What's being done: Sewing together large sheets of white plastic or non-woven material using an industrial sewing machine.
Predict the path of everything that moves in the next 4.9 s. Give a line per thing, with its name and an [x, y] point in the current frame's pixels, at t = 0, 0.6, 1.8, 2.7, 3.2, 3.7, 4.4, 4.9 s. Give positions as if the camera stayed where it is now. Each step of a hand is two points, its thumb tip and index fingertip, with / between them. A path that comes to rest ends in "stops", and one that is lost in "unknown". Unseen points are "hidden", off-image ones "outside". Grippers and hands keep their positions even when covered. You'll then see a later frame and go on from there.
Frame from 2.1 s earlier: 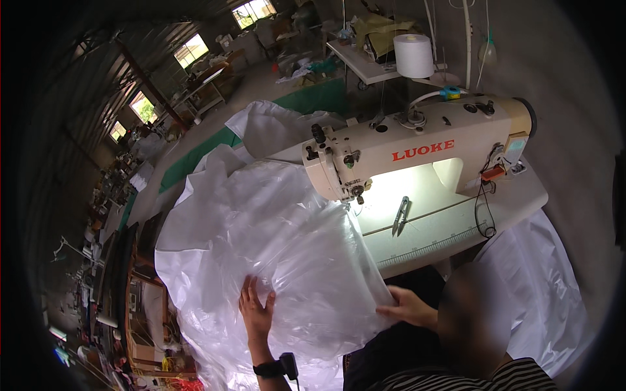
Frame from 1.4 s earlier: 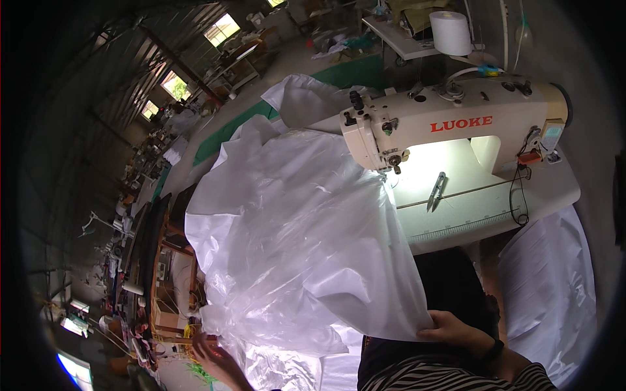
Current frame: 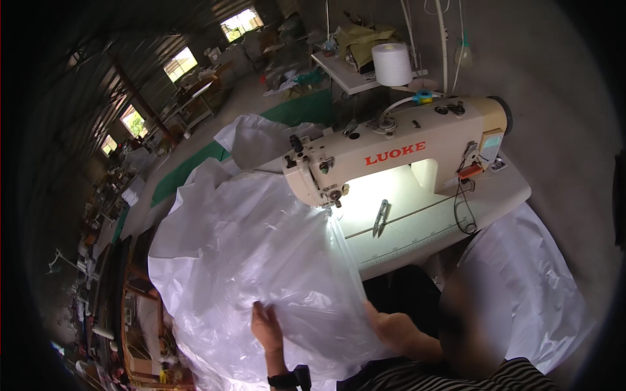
large white translucent plastic sheet: [259, 274] [253, 251] [253, 266] [255, 267] [250, 265] [237, 238] stops
left hand: [272, 307]/[258, 299] [251, 248]/[241, 239] [337, 333]/[342, 326] [398, 333]/[395, 332] [261, 328]/[255, 318] [228, 265]/[211, 255] [252, 307]/[238, 286] [171, 274]/[164, 261]
right hand: [378, 325]/[367, 300] [346, 265]/[341, 242] [376, 305]/[370, 284] [374, 283]/[373, 262] [366, 296]/[357, 276] [344, 257]/[338, 240] [345, 257]/[347, 250] [345, 258]/[345, 249]

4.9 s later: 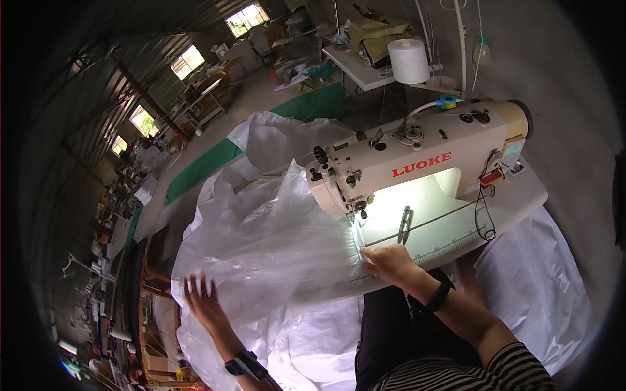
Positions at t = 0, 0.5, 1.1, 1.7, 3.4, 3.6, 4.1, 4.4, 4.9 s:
large white translucent plastic sheet: [262, 249] [254, 251] [251, 257] stops
left hand: [194, 287]/[185, 273] [191, 290]/[176, 285] [337, 285]/[340, 273] [346, 243]/[343, 241] [360, 255]/[358, 246] [358, 259]/[360, 250] [360, 261]/[363, 252] [361, 256]/[360, 251] [359, 246]/[353, 249]
right hand: [368, 263]/[367, 254] [368, 262]/[368, 254] [366, 261]/[366, 254] [359, 253]/[367, 248] [371, 260]/[372, 257] [378, 261]/[371, 255] [375, 256]/[374, 254] [371, 251]/[373, 250] [367, 245]/[372, 245]

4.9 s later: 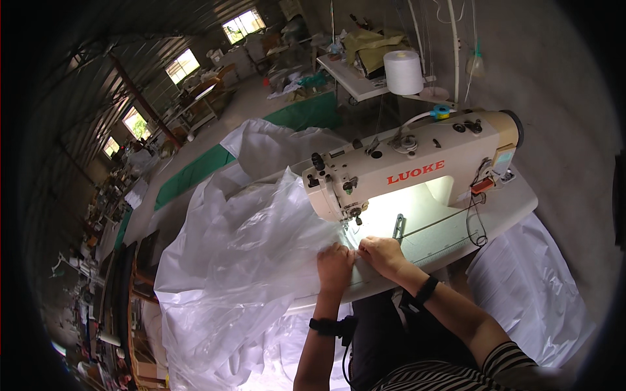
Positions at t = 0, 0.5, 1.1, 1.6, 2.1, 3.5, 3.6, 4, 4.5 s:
large white translucent plastic sheet: [242, 266] [240, 265] [241, 266] [240, 264] [240, 263] [243, 259] [244, 260] [255, 287] [266, 295]
left hand: [352, 253]/[346, 257] [353, 257]/[348, 257] [348, 258]/[348, 256] [340, 252]/[342, 248] [341, 242]/[341, 237] [249, 304]/[231, 288] [259, 326]/[238, 312] [284, 329]/[268, 308] [237, 300]/[234, 299]
right hand: [360, 252]/[364, 252] [359, 252]/[363, 253] [365, 260]/[360, 254] [360, 252]/[355, 247] [361, 243]/[358, 241] [347, 289]/[341, 287] [331, 312]/[325, 312] [350, 331]/[336, 326] [371, 353]/[368, 351]

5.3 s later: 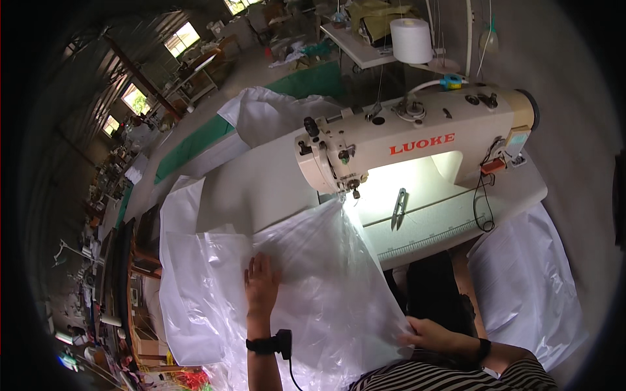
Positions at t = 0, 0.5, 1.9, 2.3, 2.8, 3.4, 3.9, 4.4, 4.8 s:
large white translucent plastic sheet: [284, 298] [281, 296] [277, 290] [276, 288] [264, 270] [267, 269] [283, 285] [278, 286] [279, 292]
left hand: [285, 271]/[275, 254] [379, 329]/[379, 326] [360, 251]/[356, 234] [366, 297]/[377, 282] [311, 242]/[308, 223] [267, 273]/[253, 254] [250, 254]/[242, 241] [344, 346]/[335, 339] [356, 356]/[355, 357]
right hand: [399, 336]/[399, 331] [395, 323]/[394, 310] [394, 298]/[389, 271] [393, 297]/[385, 278] [365, 262]/[359, 241] [361, 327]/[357, 318] [414, 323]/[411, 322] [398, 355]/[392, 350] [398, 376]/[405, 371]

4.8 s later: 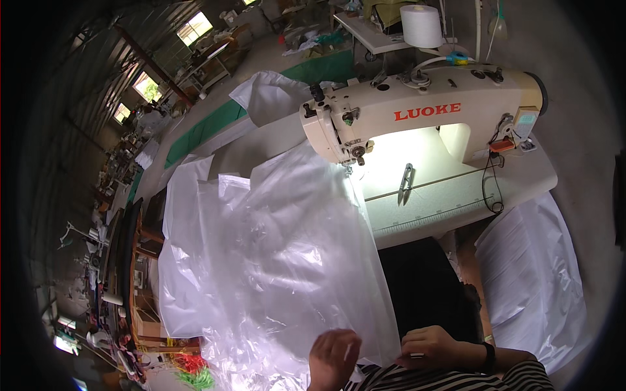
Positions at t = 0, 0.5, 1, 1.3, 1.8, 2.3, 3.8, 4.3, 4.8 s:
large white translucent plastic sheet: [279, 264] [273, 264] [267, 262] [277, 258] [277, 256] [278, 257] [264, 234] [263, 224] [264, 237]
left hand: [354, 337]/[353, 337] [377, 343]/[373, 343] [374, 342]/[375, 339] [383, 349]/[385, 341] [391, 346]/[392, 346] [394, 342]/[394, 345] [329, 217]/[325, 195] [317, 185]/[312, 164] [262, 252]/[247, 237]
right hand: [397, 363]/[405, 358] [384, 367]/[394, 359] [378, 307]/[370, 305] [385, 295]/[376, 294] [387, 306]/[391, 280] [390, 299]/[393, 278] [369, 252]/[364, 232] [363, 225]/[364, 208] [348, 327]/[341, 320]

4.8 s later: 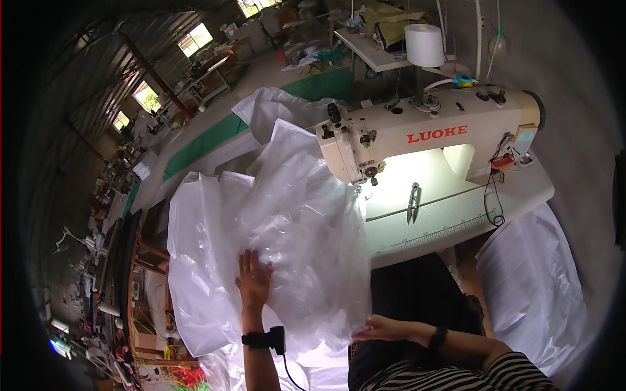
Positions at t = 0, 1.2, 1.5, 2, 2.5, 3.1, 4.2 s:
large white translucent plastic sheet: [272, 254] [289, 264] [288, 262] [288, 263] [276, 253] [268, 243] [264, 241]
left hand: [269, 268]/[254, 254] [265, 327]/[262, 326] [256, 333]/[253, 330] [241, 332]/[232, 326] [225, 296]/[223, 292] [240, 273]/[226, 263] [312, 299]/[303, 294]
right hand: [357, 341]/[349, 334] [402, 324]/[400, 318] [393, 300]/[399, 283] [400, 298]/[400, 272] [386, 297]/[383, 273] [375, 238]/[374, 229] [384, 306]/[381, 302]

